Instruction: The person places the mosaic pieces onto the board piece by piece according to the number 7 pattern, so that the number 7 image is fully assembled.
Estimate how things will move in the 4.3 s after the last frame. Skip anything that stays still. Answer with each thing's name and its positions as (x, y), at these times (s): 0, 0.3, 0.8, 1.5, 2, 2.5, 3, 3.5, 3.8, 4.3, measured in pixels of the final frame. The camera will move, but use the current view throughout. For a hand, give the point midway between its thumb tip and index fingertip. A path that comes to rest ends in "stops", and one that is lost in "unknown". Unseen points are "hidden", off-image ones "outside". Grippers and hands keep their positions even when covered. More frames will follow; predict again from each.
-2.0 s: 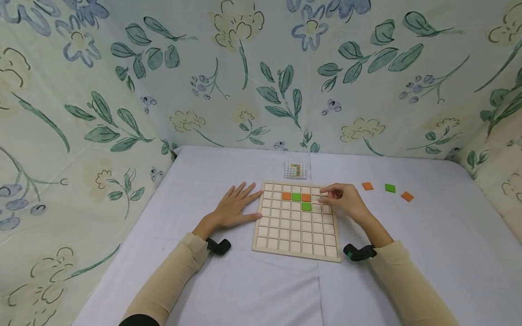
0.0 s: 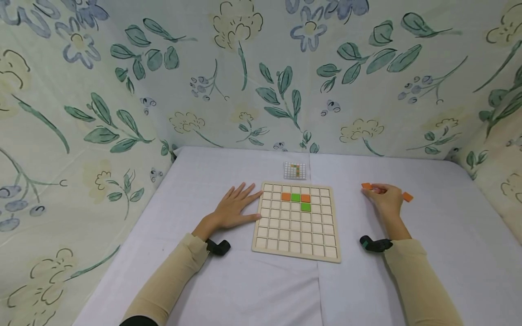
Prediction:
orange square mosaic tile: (366, 186) (366, 186) (366, 186) (365, 185) (355, 188) (338, 196) (318, 204) (309, 213) stops
right hand: (375, 189) (375, 189) (376, 189) (375, 189) (364, 191) (345, 198) (326, 207) (316, 215) stops

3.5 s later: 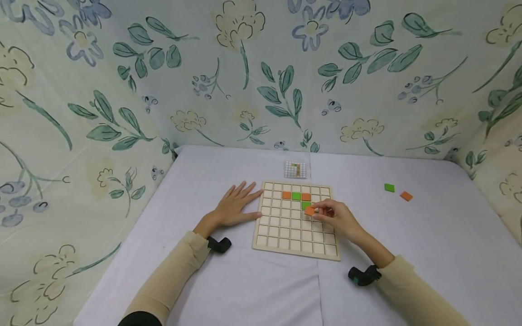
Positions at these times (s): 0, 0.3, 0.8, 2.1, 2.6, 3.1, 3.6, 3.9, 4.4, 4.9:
right hand: (316, 214) (315, 214) (314, 215) (320, 210) (343, 197) (373, 184) (395, 181) (397, 182) (396, 185) (395, 188)

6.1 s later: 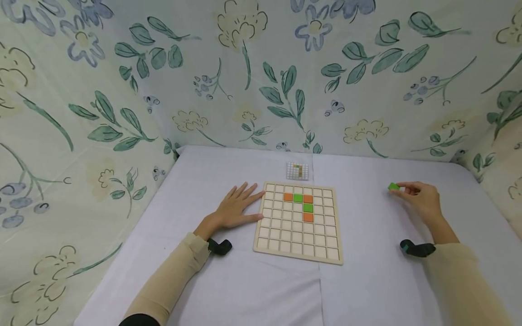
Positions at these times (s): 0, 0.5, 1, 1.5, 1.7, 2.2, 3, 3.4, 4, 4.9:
green square mosaic tile: (393, 187) (384, 185) (366, 189) (345, 198) (334, 204) (316, 218) (309, 226) stops
right hand: (402, 189) (393, 188) (373, 192) (351, 202) (339, 208) (321, 222) (315, 229) (313, 229) (315, 227) (360, 206)

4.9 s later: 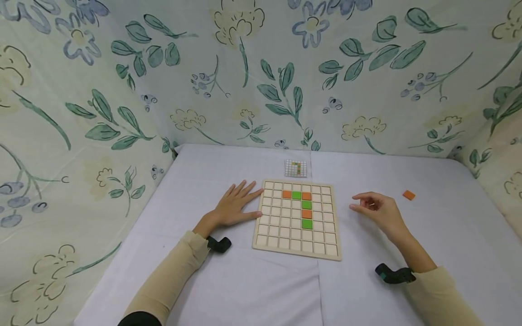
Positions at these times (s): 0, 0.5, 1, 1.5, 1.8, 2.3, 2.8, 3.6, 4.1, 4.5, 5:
right hand: (358, 203) (386, 197) (403, 195) (413, 195) (416, 194) (414, 195) (413, 196) (417, 197) (417, 197) (418, 197) (407, 195)

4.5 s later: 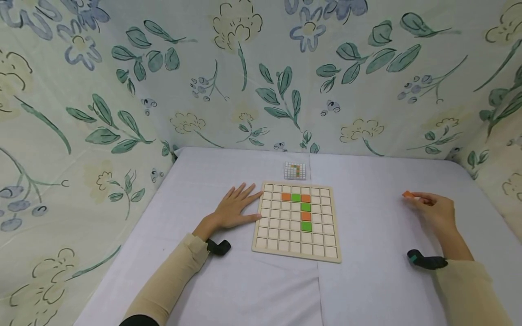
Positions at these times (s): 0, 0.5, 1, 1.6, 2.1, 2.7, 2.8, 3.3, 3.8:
orange square mosaic tile: (408, 195) (398, 193) (381, 195) (354, 201) (333, 212) (315, 226) (313, 228) (309, 234) (308, 236)
right hand: (416, 198) (405, 196) (389, 197) (361, 204) (339, 214) (320, 230) (318, 232) (313, 236) (312, 239)

